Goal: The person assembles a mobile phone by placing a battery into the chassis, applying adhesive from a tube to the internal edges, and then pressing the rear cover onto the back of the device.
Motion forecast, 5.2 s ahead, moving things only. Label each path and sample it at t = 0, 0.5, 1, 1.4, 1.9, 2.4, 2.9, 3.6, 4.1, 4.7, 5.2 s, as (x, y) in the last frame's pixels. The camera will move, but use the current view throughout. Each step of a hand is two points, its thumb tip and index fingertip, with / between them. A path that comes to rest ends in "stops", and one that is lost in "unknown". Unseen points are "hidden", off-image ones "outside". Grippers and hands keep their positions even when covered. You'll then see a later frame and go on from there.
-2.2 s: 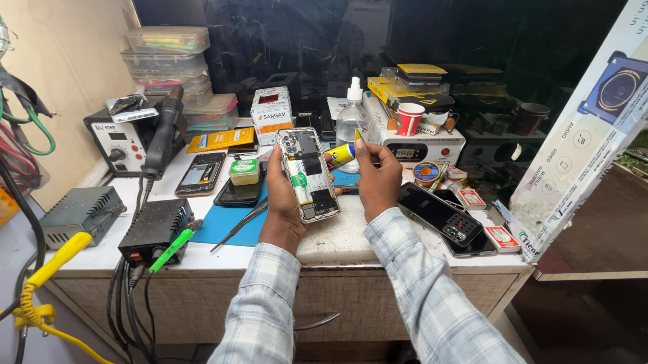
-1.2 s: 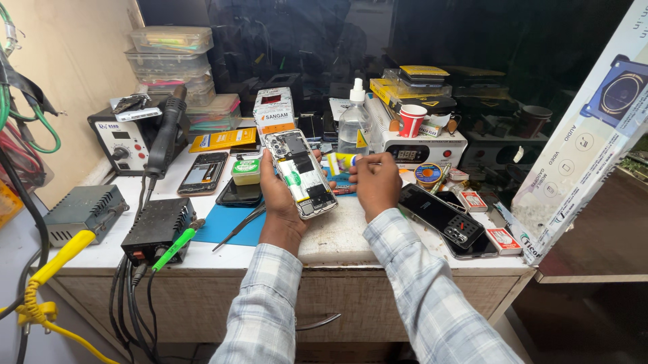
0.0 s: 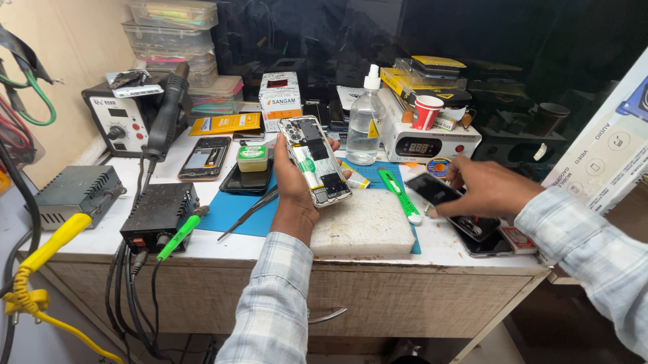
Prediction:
pearly blue phone back cover: (448, 200) (428, 139) (423, 148) (418, 154) (422, 183) (425, 185) (430, 197) (426, 141) (346, 143) (329, 159) (328, 160)
left hand: (279, 137)/(323, 130) (280, 138)/(325, 129) (281, 137)/(326, 130) (280, 139)/(325, 131) (280, 137)/(327, 133) (278, 138)/(324, 131) (279, 135)/(328, 130) (282, 135)/(329, 132) (287, 131)/(324, 123) (298, 135)/(336, 134) (298, 136)/(338, 134)
right hand: (436, 219)/(456, 182) (410, 151)/(451, 85) (414, 147)/(449, 108) (415, 153)/(455, 124) (428, 194)/(441, 184) (434, 198)/(441, 187) (436, 213)/(448, 194) (422, 178)/(446, 135) (335, 180)/(359, 143) (322, 194)/(337, 156) (323, 197)/(336, 159)

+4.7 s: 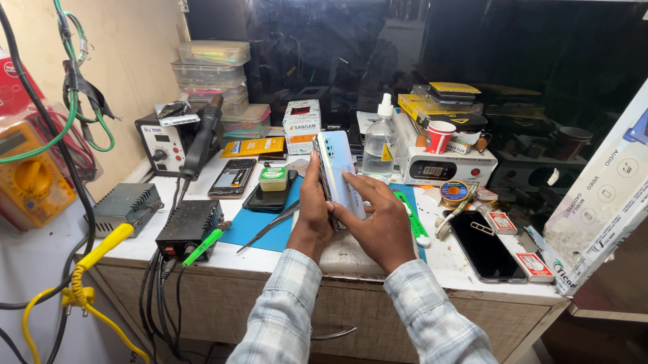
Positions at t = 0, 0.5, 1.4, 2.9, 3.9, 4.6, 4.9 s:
open smartphone chassis: (334, 180) (335, 180) (336, 181) (352, 194) (310, 183) (319, 182) (318, 180)
pearly blue phone back cover: (341, 176) (340, 176) (340, 179) (354, 194) (311, 182) (319, 182) (318, 180)
left hand: (310, 154)/(346, 153) (310, 155)/(348, 153) (310, 157)/(350, 155) (363, 184)/(375, 191) (307, 167)/(318, 154) (316, 168)/(329, 156) (319, 167)/(330, 153)
right hand: (329, 207)/(344, 173) (330, 210)/(343, 176) (329, 213)/(341, 179) (348, 147)/(348, 149) (342, 193)/(343, 190) (362, 195)/(367, 186) (479, 215)/(482, 209)

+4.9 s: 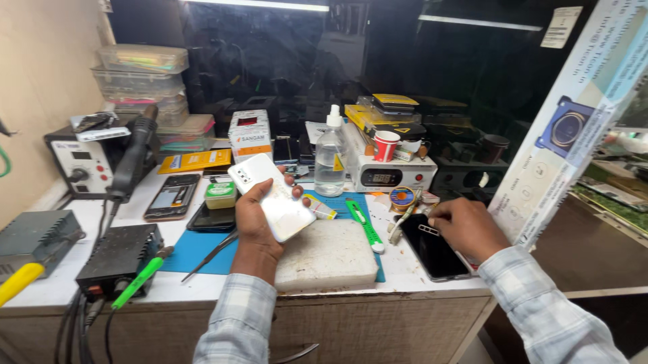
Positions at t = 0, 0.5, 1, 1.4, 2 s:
open smartphone chassis: (271, 197) (280, 197) (294, 195) (297, 200) (298, 201)
pearly blue phone back cover: (271, 197) (280, 197) (294, 195) (297, 200) (298, 201)
small SIM card tray: (428, 230) (423, 202) (336, 156) (327, 154) (327, 155)
left hand: (271, 183)/(283, 168) (282, 178)/(299, 164) (294, 179)/(318, 165) (302, 183)/(320, 175) (304, 186)/(322, 179)
right hand: (430, 220)/(432, 214) (420, 205)/(425, 203) (340, 159)/(343, 150) (332, 151)/(341, 151) (331, 153)/(339, 155)

